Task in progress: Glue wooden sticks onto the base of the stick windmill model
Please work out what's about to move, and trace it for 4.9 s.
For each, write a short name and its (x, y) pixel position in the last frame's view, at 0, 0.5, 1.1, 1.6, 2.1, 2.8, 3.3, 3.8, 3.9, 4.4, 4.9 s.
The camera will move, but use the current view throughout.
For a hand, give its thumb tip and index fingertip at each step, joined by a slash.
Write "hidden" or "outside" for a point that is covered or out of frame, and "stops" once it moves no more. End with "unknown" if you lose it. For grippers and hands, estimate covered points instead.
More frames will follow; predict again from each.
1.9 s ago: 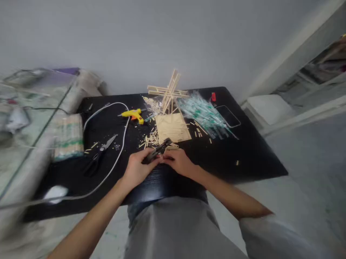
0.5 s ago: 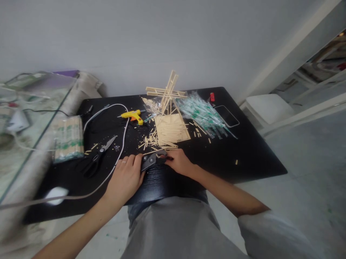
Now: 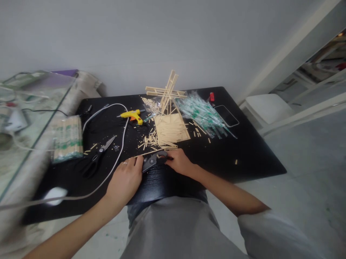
black cutting shears: (151, 160) (146, 155) (155, 139) (157, 138) (151, 144) (134, 133) (141, 133) (149, 135) (150, 135) stops
long wooden stick: (148, 153) hidden hidden hidden (136, 147) stops
left hand: (135, 167)/(140, 166) (136, 161)/(137, 155) (150, 140)/(147, 147) (151, 142)/(148, 146) (149, 144)/(145, 154) (133, 130)/(133, 145) (138, 134)/(138, 146) (145, 140)/(144, 141) (145, 140)/(144, 139) stops
right hand: (161, 160)/(162, 162) (162, 158)/(162, 157) (174, 156)/(174, 158) (167, 145)/(166, 141) (157, 149)/(152, 140) (158, 148)/(150, 140) (154, 151)/(151, 139) (151, 142)/(154, 138) (151, 141)/(154, 137) (151, 140)/(155, 138) (151, 140)/(156, 139)

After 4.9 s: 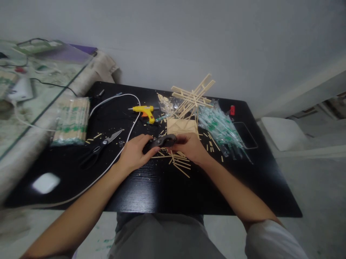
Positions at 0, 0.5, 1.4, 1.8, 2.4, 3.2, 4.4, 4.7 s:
black cutting shears: (162, 142) (162, 142) (160, 143) (163, 153) (163, 155) (150, 134) (150, 134) (158, 134)
long wooden stick: (157, 157) (157, 157) (157, 157) hidden hidden (155, 144) hidden hidden
left hand: (158, 146)/(154, 141) (158, 146)/(154, 143) (159, 149)/(153, 152) (156, 158)/(157, 156) (153, 158)/(156, 157) (159, 143)/(154, 145) (146, 131)/(157, 136) (152, 141)/(155, 139)
right hand: (165, 148)/(168, 146) (165, 148)/(169, 147) (179, 154)/(176, 150) (185, 152)/(183, 151) (186, 160)/(184, 158) (172, 162)/(174, 160) (178, 134)/(174, 132) (173, 136)/(171, 137)

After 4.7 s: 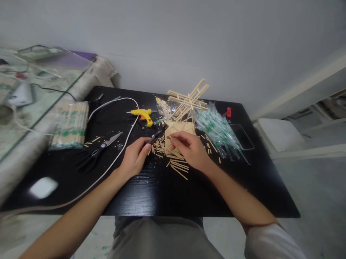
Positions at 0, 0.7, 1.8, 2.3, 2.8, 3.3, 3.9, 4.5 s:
black cutting shears: (156, 137) (161, 142) (161, 142) (160, 142) (160, 144) (160, 143) (159, 145) (157, 135)
small cut wooden stick piece: (171, 139) (171, 142) hidden hidden hidden hidden hidden (166, 147)
left hand: (150, 144)/(153, 141) (156, 150)/(153, 142) (156, 150)/(153, 152) (156, 150)/(154, 147) (155, 152)/(154, 148) (155, 151)/(154, 148) (155, 153)/(155, 149) (151, 141)/(153, 155)
right hand: (170, 138)/(169, 140) (167, 140)/(169, 149) (167, 140)/(165, 146) (166, 141)/(169, 149) (166, 143)/(168, 151) (166, 142)/(166, 150) (166, 143)/(167, 153) (167, 141)/(165, 151)

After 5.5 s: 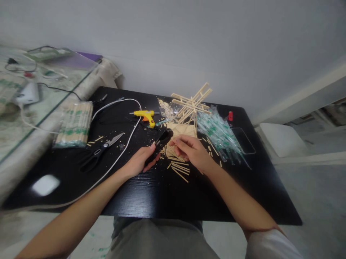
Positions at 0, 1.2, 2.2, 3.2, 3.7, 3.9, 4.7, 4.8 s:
left hand: (155, 143)/(158, 161) (158, 152)/(159, 148) (159, 153)/(159, 148) (158, 153)/(158, 149) (157, 153)/(156, 151) (157, 153)/(158, 149) (157, 154)/(158, 145) (157, 154)/(158, 145)
right hand: (173, 139)/(170, 146) (168, 145)/(170, 145) stops

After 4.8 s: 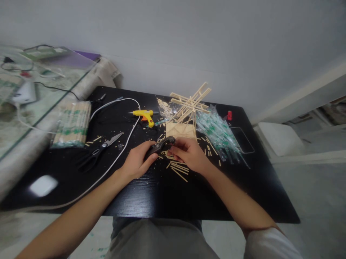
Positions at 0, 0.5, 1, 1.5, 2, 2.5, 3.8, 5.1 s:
black cutting shears: (162, 145) (161, 145) (162, 146) (162, 145) (162, 145) (159, 141) (143, 137) (175, 154)
long wooden stick: hidden hidden hidden hidden hidden (169, 151) (157, 167) (178, 159)
left hand: (156, 154)/(157, 145) (156, 153)/(157, 149) (157, 154)/(156, 150) (156, 154)/(156, 151) (157, 153)/(155, 153) (159, 151)/(158, 157) (152, 149)/(150, 152) (166, 164)/(171, 156)
right hand: (166, 147)/(169, 150) (166, 147)/(169, 151) (165, 148)/(170, 150) (165, 149)/(171, 150) (165, 148)/(170, 150) (201, 146)/(204, 149) (180, 182)/(175, 180) (165, 170)/(163, 172)

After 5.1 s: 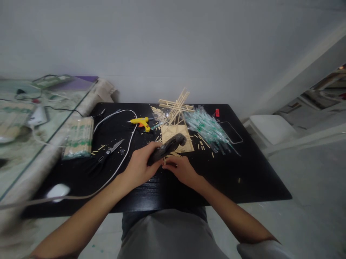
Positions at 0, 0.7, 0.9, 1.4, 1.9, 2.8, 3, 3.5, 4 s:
black cutting shears: (167, 148) (165, 156) (164, 156) (156, 157) (156, 158) (149, 159) (146, 164) (155, 168) (155, 168)
long wooden stick: (172, 153) (168, 155) (166, 155) (164, 157) (164, 157) (162, 159) stops
left hand: (161, 157)/(164, 150) (161, 162)/(163, 154) (160, 162)/(163, 153) (164, 165)/(160, 161) (166, 165)/(160, 164) (154, 167)/(152, 163) (141, 171)/(142, 163) (143, 173)/(146, 163) (145, 174)/(146, 166)
right hand: (163, 166)/(162, 168) (161, 169)/(160, 170) (161, 169)/(160, 170) (162, 169)/(162, 171) (162, 169)/(161, 166) (162, 169)/(161, 159) (162, 169)/(162, 161) (165, 168)/(163, 156) (165, 168)/(162, 156)

